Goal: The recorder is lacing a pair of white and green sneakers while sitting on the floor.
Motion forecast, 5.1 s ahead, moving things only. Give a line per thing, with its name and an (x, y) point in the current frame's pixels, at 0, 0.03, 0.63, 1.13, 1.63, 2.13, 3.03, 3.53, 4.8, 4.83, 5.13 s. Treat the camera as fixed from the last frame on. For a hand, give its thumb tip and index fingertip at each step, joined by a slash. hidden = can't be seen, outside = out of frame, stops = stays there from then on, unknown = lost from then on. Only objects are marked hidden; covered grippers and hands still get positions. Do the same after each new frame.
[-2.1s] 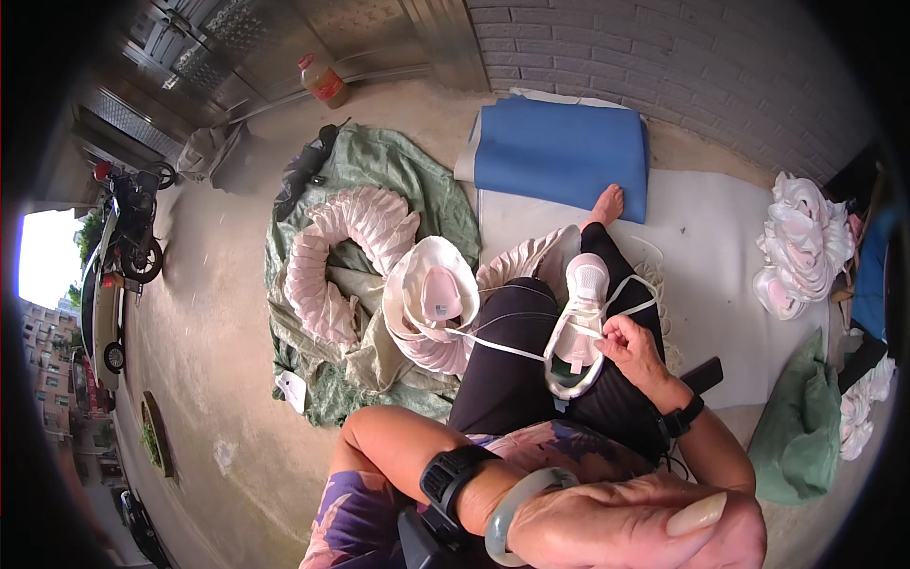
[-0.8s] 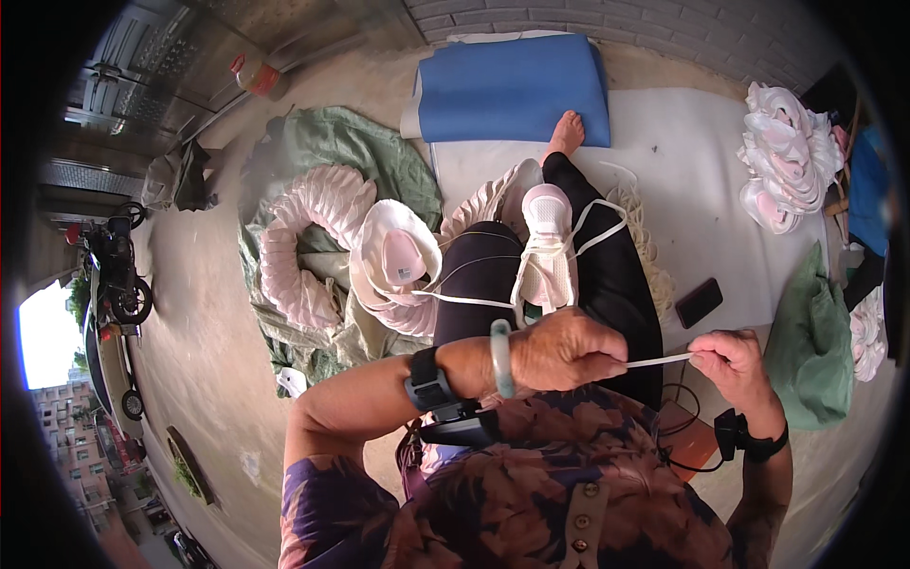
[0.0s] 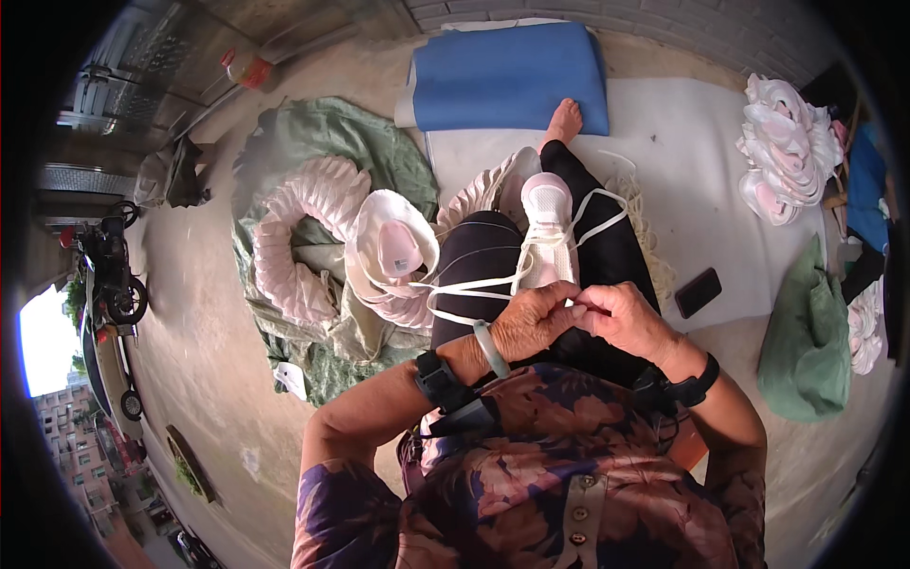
white and pink sneaker: (549, 245) (549, 245) (549, 245) (549, 250) (547, 253) (549, 254) (561, 191) (568, 194) (548, 257) stops
white flat shoelace: (523, 273) (524, 273) (546, 240) (547, 240) (547, 238) (547, 234) (482, 262) (482, 261) (572, 249) (573, 251) (565, 253)
left hand: (578, 314)/(583, 303) (577, 313)/(582, 303) (556, 287)/(554, 285) (549, 296)/(554, 287) (529, 270)/(527, 261) (535, 264)/(537, 254) (587, 232)/(562, 204) (587, 239)/(582, 229) (526, 260)/(525, 244) (519, 257)/(518, 240) (509, 235)/(506, 233)
right hand: (580, 311)/(582, 309) (581, 310)/(583, 308) (570, 291)/(570, 293) (563, 286)/(568, 283) (573, 272)/(570, 257) (568, 262)/(569, 249) (585, 235)/(580, 217) (582, 238)/(581, 218) (669, 245)/(671, 243) (688, 249)/(690, 246) (700, 268)/(701, 262)

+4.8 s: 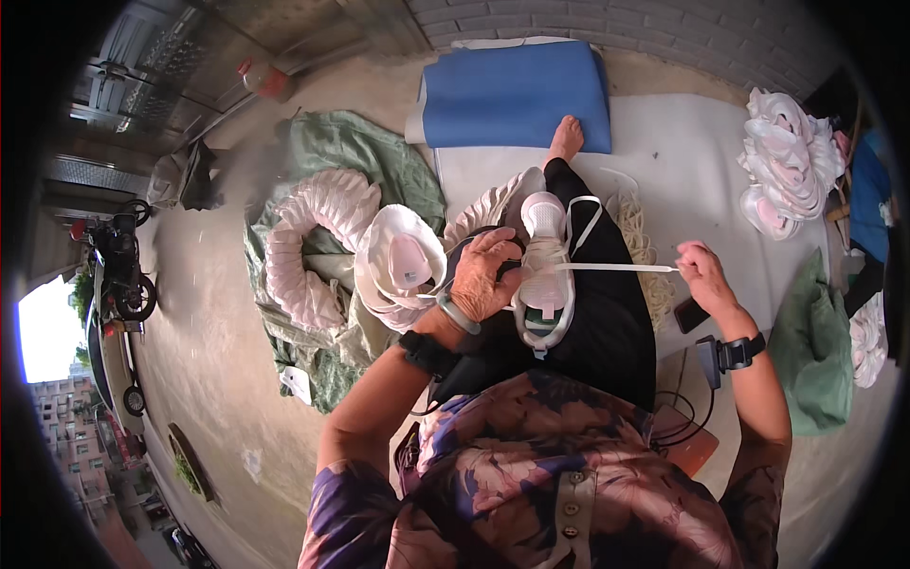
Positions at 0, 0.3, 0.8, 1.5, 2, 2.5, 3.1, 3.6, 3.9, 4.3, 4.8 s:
left hand: (517, 271)/(516, 255) (508, 250)/(506, 248) (520, 249)/(522, 242) (507, 281)/(511, 274) (523, 280)/(531, 265) (527, 285)/(531, 278) (532, 275)/(534, 266) (525, 253)/(531, 241) (526, 283)/(526, 276) (528, 249)/(533, 244) (528, 267)/(536, 262)
right hand: (682, 264)/(684, 262) (696, 283)/(697, 278) (586, 277)/(583, 267) (682, 276)/(685, 277) (679, 283)/(682, 282) (643, 288)/(640, 267) (584, 291)/(585, 293) (583, 307)/(576, 315) (583, 298)/(580, 315) (580, 297)/(575, 320) (590, 308)/(577, 314)

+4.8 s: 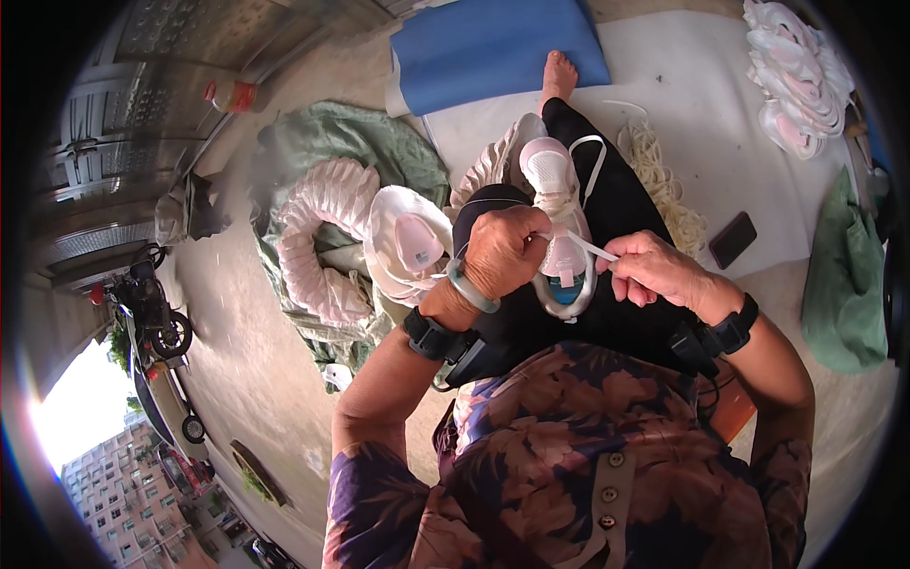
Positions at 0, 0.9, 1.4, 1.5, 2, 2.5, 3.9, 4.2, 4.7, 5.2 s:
white flat shoelace: (572, 236) (573, 237) (566, 232) (566, 232) (569, 233) (563, 231) (569, 229) (574, 206) (581, 232) (582, 241)
left hand: (537, 232)/(546, 226) (541, 236)/(547, 232) (553, 305)/(563, 292) (558, 304)/(569, 290) (515, 245)/(517, 224) (534, 241)/(544, 225) (541, 249)/(528, 216) (561, 231)/(567, 216) (559, 243)/(565, 225) (564, 257)/(568, 239)
right hand: (617, 267)/(603, 274) (616, 269)/(606, 278) (617, 255)/(632, 258) (616, 255)/(633, 258) (625, 247)/(633, 246) (627, 252)/(632, 255) (598, 249)/(603, 213) (582, 234)/(586, 208) (594, 199)/(587, 198) (588, 217)/(590, 216)

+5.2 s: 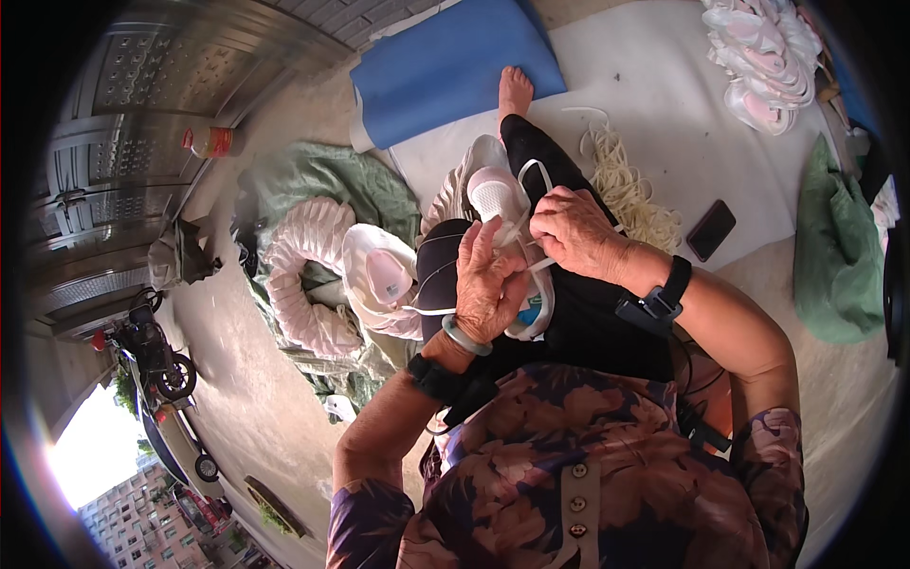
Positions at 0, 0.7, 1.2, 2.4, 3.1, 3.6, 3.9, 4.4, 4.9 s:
white and pink sneaker: (520, 252) (520, 253) (524, 254) (516, 256) (520, 252) (517, 255) (515, 255) (506, 264) (506, 264)
white flat shoelace: (537, 262) (520, 230) (523, 229) (505, 254) (519, 248) (503, 258) (501, 261) (507, 290) (540, 257)
left hand: (521, 280)/(522, 263) (515, 256)/(517, 242) (520, 253)/(522, 245) (371, 348)/(363, 349) (488, 270)/(481, 266) (434, 292)/(425, 298) (428, 315)/(428, 320) (468, 320)/(472, 314) (511, 313)/(514, 308)
right hand: (541, 238)/(543, 236) (536, 239)/(539, 241) (535, 247)/(532, 235) (546, 264)/(551, 246) (546, 244)/(566, 247) (537, 243)/(547, 238) (547, 250)/(552, 246) (538, 246)/(529, 255) (564, 246)/(554, 216)

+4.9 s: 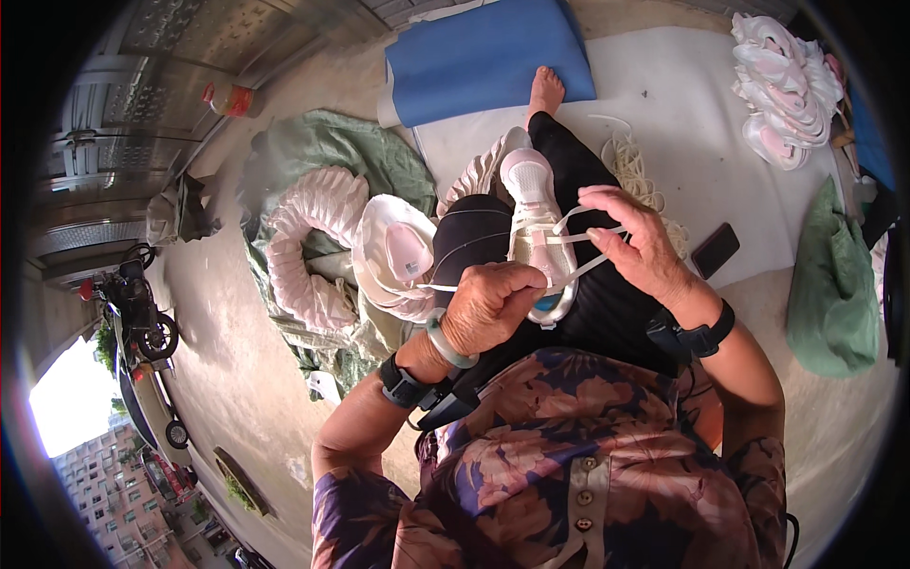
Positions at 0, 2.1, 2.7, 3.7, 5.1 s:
white flat shoelace: (572, 238) (551, 202) (546, 202) stops
left hand: (537, 289)/(541, 285) (525, 215)/(526, 183) (511, 213)/(510, 183) (505, 218)/(499, 188) (517, 259)/(518, 243)
right hand: (595, 231)/(589, 201) (566, 242)/(561, 233) (562, 236)/(555, 231) (555, 237)/(551, 232) (554, 236)/(548, 231)

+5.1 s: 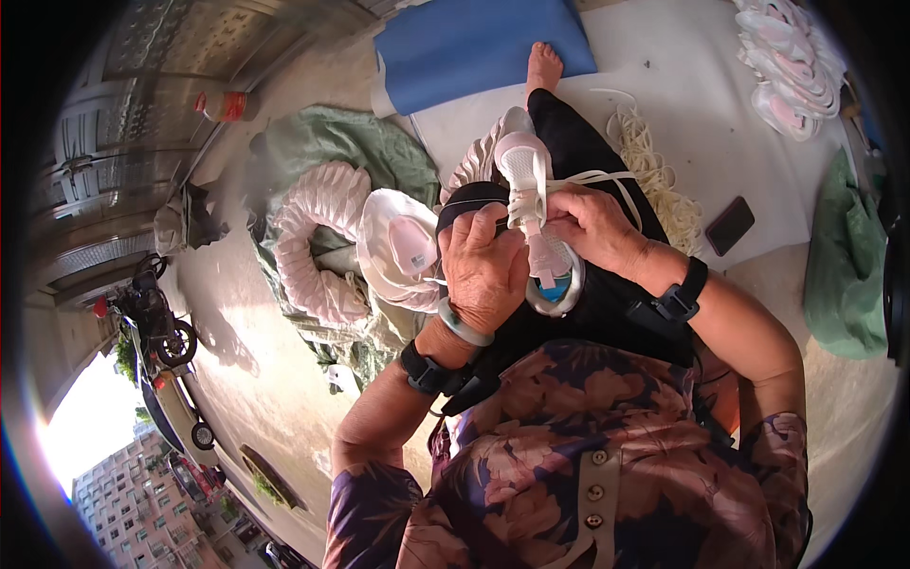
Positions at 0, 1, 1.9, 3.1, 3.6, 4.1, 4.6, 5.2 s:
white flat shoelace: (543, 193) (548, 199) (552, 202) (558, 196) (559, 219) (530, 226) (541, 215) (544, 224)
left hand: (519, 250)/(520, 235) (520, 247)/(526, 226) (528, 242)/(533, 228) (533, 238)/(536, 222) (509, 222)/(507, 220) (390, 263)/(385, 258) (508, 241)/(506, 233) (399, 283)/(395, 280)
right hand: (558, 223)/(552, 218) (560, 226)/(553, 217) (564, 223)/(556, 215) (566, 221)/(566, 208) (615, 219)/(597, 199) (583, 217)/(568, 205) (576, 218)/(569, 214) (642, 211)/(634, 203)

